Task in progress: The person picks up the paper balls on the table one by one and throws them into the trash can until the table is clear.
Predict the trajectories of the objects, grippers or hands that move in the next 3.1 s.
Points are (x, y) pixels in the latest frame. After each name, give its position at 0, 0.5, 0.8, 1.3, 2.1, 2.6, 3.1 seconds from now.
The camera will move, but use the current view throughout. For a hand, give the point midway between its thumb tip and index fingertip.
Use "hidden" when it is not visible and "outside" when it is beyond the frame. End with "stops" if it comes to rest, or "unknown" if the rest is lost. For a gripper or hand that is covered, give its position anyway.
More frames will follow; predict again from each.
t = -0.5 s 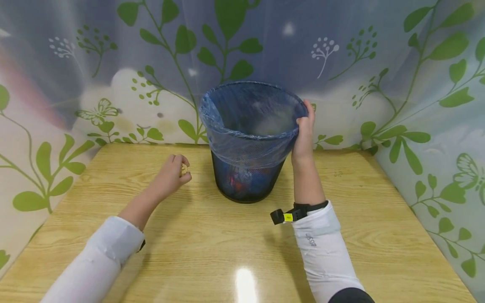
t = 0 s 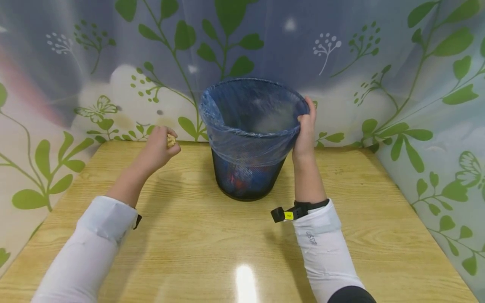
crumpled yellow paper ball: (171, 141) (167, 116) (172, 105) (185, 92) (229, 97) (240, 107) hidden
left hand: (180, 142) (179, 118) (183, 106) (197, 92) (243, 100) (253, 107) unknown

